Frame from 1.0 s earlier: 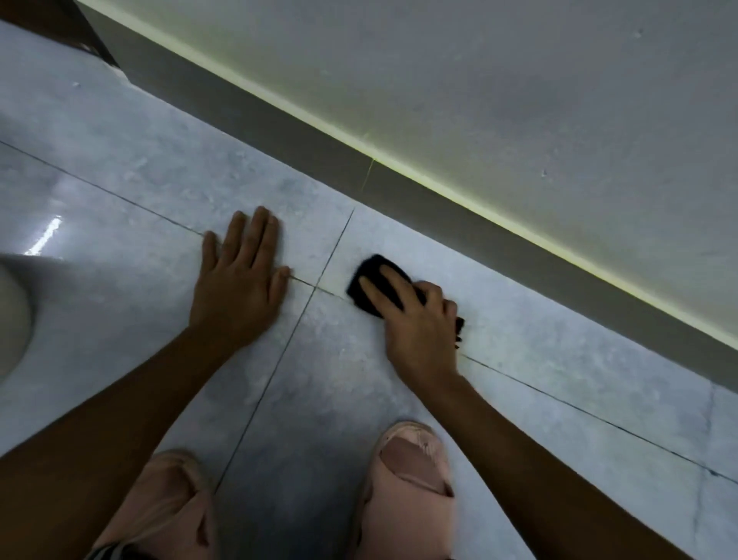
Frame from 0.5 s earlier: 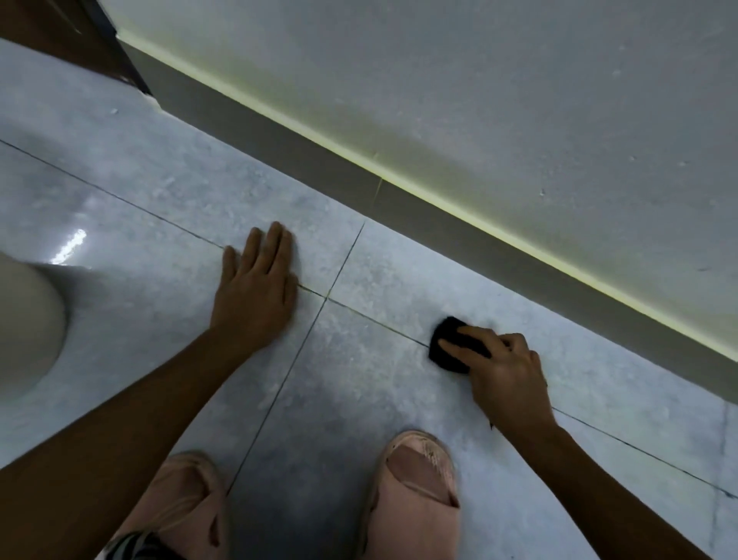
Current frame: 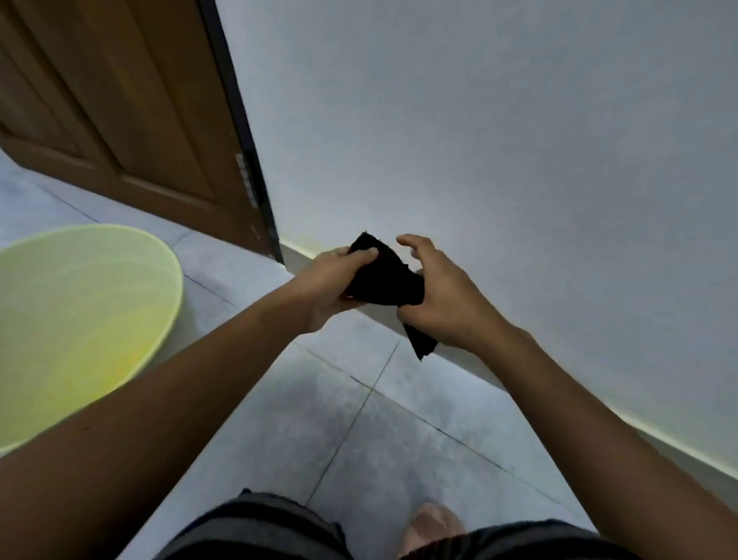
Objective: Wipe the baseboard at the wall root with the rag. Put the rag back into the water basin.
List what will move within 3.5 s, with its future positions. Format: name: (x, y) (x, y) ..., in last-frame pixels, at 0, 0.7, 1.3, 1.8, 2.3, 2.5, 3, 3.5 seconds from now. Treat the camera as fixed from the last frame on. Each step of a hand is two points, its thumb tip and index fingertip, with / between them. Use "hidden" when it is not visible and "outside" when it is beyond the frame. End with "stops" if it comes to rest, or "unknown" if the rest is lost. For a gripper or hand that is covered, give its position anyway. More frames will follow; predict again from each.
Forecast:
black rag: (390, 283) outside (41, 302) (138, 266) (162, 265) (155, 226) (166, 285) (192, 299)
right hand: (397, 306)/(396, 242) outside (87, 234)/(97, 258) (178, 214)/(182, 223) (189, 207)/(198, 222) (167, 241)/(171, 182) (195, 288)/(203, 256) (211, 274)/(204, 274)

